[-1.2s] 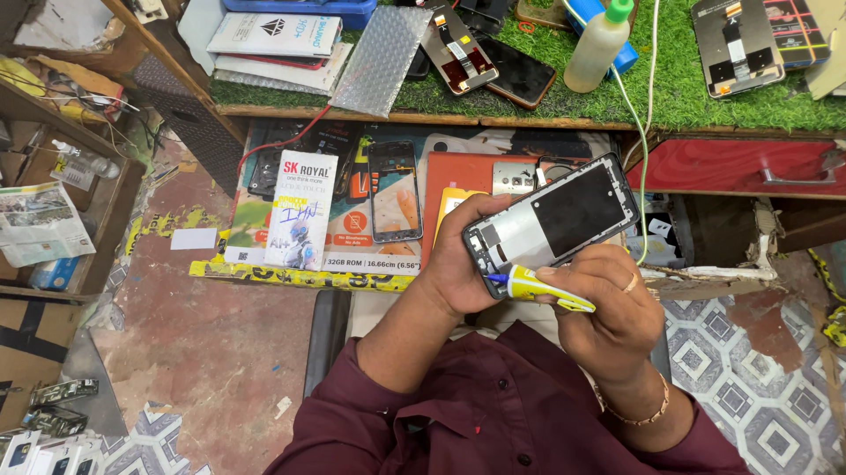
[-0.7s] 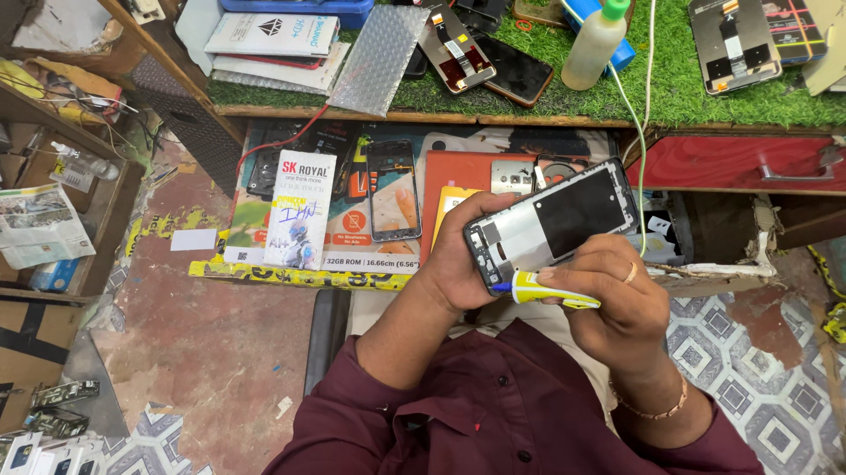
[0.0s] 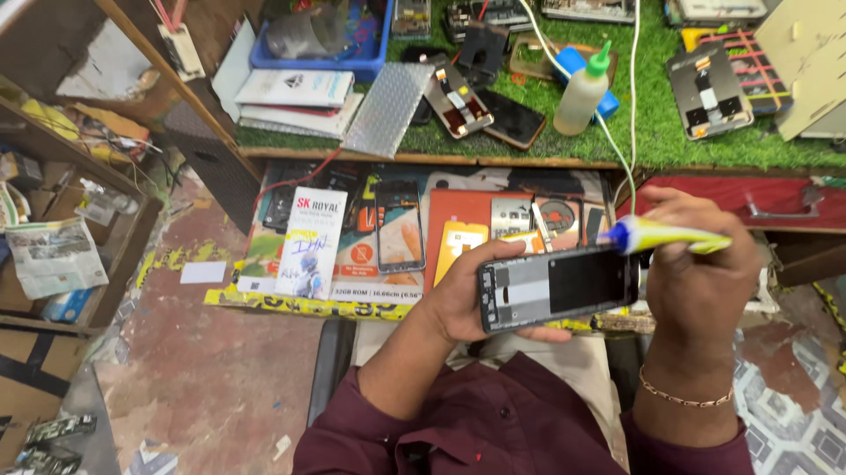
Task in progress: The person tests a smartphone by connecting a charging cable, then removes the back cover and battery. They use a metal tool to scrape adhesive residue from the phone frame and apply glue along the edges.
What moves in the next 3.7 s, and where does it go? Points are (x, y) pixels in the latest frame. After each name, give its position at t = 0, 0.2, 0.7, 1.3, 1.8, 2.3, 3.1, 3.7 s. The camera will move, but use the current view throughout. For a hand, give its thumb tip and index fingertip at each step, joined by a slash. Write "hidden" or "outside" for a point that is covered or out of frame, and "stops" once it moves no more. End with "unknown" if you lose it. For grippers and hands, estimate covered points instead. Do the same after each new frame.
black smartphone frame: (555, 286) (557, 289) (504, 261) (497, 268) (524, 301) (524, 303) (521, 301) (517, 294)
yellow glue tube with blue nozzle: (664, 236) (652, 213) (599, 236) (596, 259) (551, 253) (542, 251) (538, 258) (529, 271)
left hand: (516, 240)/(573, 251) (497, 213)/(571, 251) (431, 213)/(497, 194) (424, 209)/(496, 181) (464, 218)/(550, 210) (468, 218)/(552, 213) (467, 219)/(546, 212) (457, 212)/(537, 202)
right hand: (660, 247)/(659, 227) (678, 215)/(650, 205) (628, 237)/(600, 228) (594, 267)/(601, 242) (548, 251)/(558, 231) (541, 249)/(549, 234) (542, 251)/(543, 241) (539, 265)/(537, 254)

